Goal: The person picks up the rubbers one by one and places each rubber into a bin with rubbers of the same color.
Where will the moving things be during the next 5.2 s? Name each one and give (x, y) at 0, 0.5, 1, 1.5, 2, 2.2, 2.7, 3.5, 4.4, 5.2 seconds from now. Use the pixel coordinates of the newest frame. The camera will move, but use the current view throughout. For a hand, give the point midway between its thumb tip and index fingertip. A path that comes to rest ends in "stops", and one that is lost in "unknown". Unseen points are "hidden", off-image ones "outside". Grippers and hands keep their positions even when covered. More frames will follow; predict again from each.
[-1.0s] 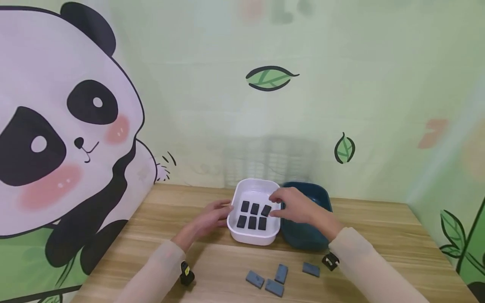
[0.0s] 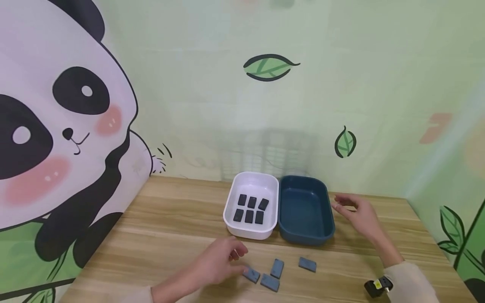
grey-blue rubber: (252, 274) (251, 274) (252, 273) (253, 269) (277, 224) (288, 210) (292, 198) (294, 202) (294, 205) hidden
left hand: (245, 255) (247, 267) (253, 266) (253, 260) (275, 220) (284, 205) (289, 194) (289, 199) stops

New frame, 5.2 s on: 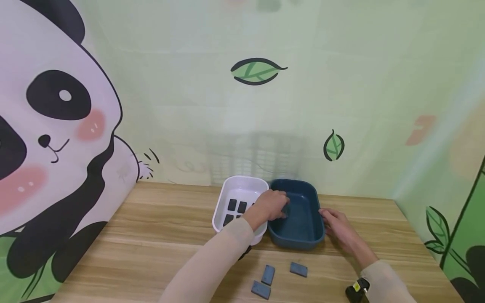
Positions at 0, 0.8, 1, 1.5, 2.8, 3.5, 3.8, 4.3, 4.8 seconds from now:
grey-blue rubber: (299, 269) (299, 269) (299, 269) (299, 269) (297, 273) (300, 218) (299, 207) (294, 207) (295, 209)
left hand: (281, 205) (291, 221) (289, 238) (288, 258) (292, 266) (294, 215) (293, 204) (291, 205) (290, 208)

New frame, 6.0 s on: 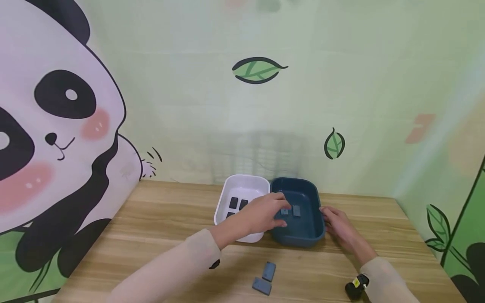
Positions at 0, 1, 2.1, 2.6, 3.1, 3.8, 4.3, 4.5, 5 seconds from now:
grey-blue rubber: (269, 271) (269, 271) (278, 265) (289, 227) (287, 216) (284, 221) stops
left hand: (282, 213) (266, 260) (273, 256) (282, 221) (281, 213) (281, 217) (280, 217) (282, 213) (274, 230)

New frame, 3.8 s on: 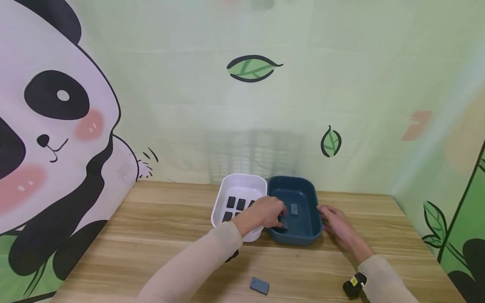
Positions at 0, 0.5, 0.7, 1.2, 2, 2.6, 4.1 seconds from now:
grey-blue rubber: (259, 285) (259, 285) (259, 285) (259, 285) (260, 286) (267, 280) (296, 220)
left hand: (278, 216) (278, 216) (279, 212) (271, 229) (251, 271) (258, 274) (290, 215)

